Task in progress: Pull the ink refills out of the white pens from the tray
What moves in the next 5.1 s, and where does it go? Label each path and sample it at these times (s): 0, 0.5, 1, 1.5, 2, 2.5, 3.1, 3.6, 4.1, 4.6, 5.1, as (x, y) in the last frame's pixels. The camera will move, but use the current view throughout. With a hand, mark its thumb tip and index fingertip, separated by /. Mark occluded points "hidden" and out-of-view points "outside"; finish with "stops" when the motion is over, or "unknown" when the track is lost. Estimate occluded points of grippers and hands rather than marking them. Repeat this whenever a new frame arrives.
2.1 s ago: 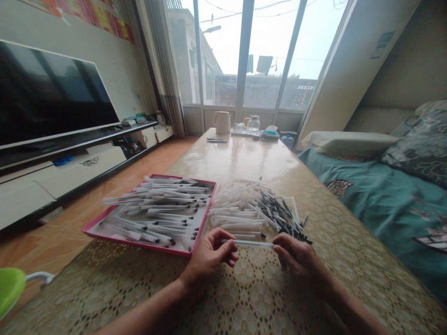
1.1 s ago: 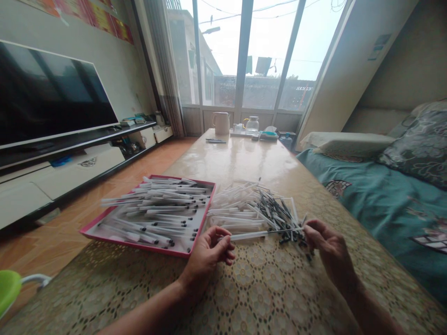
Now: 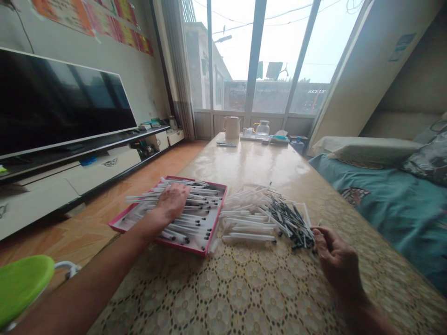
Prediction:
white pen barrel: hidden (185, 189) (276, 270) (265, 261) (267, 273) (276, 256) (273, 247) (265, 256) (263, 246) stops
left hand: (189, 196)/(195, 198) (183, 196)/(188, 198) (260, 273)/(264, 273) (258, 266)/(258, 266) (263, 274)/(252, 280) (254, 249)/(241, 270) (244, 240)/(236, 219) (258, 255)/(255, 254) (250, 244)/(246, 244) stops
right hand: (315, 233)/(312, 231) (311, 235)/(307, 233) (293, 250)/(294, 264) (277, 267)/(282, 275) (268, 279)/(279, 284) (281, 263)/(290, 271) (279, 255)/(279, 261) (277, 260)/(276, 267) (288, 250)/(291, 266) (287, 253)/(287, 259) (287, 252)/(289, 264)

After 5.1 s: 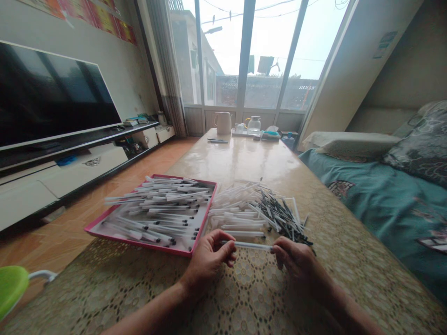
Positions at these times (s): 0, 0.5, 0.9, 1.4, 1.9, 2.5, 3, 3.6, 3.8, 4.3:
white pen barrel: (249, 245) (249, 245) (248, 245) (248, 244) (244, 243) (244, 244) (244, 240) (235, 228) (238, 229) (233, 260)
thin ink refill: hidden hidden hidden hidden hidden hidden hidden (285, 220) (292, 211) hidden
left hand: (239, 242)/(234, 244) (238, 242)/(234, 244) (238, 242)/(234, 244) (239, 242)/(233, 244) (234, 238)/(230, 242) (233, 237)/(230, 242) (233, 235)/(228, 239) (231, 234)/(226, 232) (232, 235)/(223, 219) (243, 296)/(255, 286)
right hand: (275, 249)/(277, 259) (274, 251)/(274, 254) (275, 250)/(275, 257) (275, 250)/(275, 257) (274, 253)/(272, 260) (271, 249)/(273, 257) (282, 236)/(278, 226) (306, 226)/(304, 223) (306, 222)/(306, 221) (299, 228)/(296, 228)

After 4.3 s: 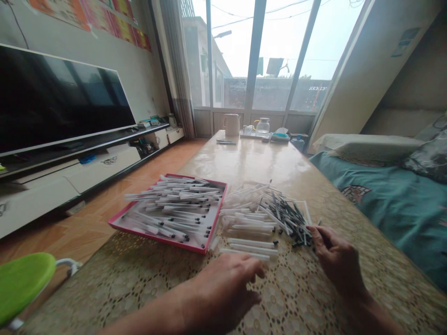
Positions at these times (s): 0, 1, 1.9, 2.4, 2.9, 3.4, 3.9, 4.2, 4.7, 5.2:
white pen with black end: hidden (238, 267) (190, 280) (264, 258) (260, 250) (266, 268) (272, 264) (280, 244) (266, 256) (261, 246)
translucent pen cap: hidden hidden hidden hidden hidden hidden (253, 262) (242, 239) hidden hidden
left hand: (257, 293)/(269, 284) (235, 237)/(240, 243) (230, 311)/(236, 320) (247, 233)/(241, 232) (249, 246)/(248, 244) (260, 268)/(254, 272) (252, 253)/(247, 275) (241, 237)/(243, 241) (260, 259)/(255, 247) (249, 243)/(245, 242)
right hand: (312, 230)/(309, 231) (297, 244)/(292, 235) (269, 279)/(261, 283) (277, 255)/(264, 249) (276, 259)/(273, 263) (272, 273)/(280, 279) (279, 266)/(288, 273) (286, 249)/(288, 259) (272, 262)/(274, 269) (293, 244)/(296, 268)

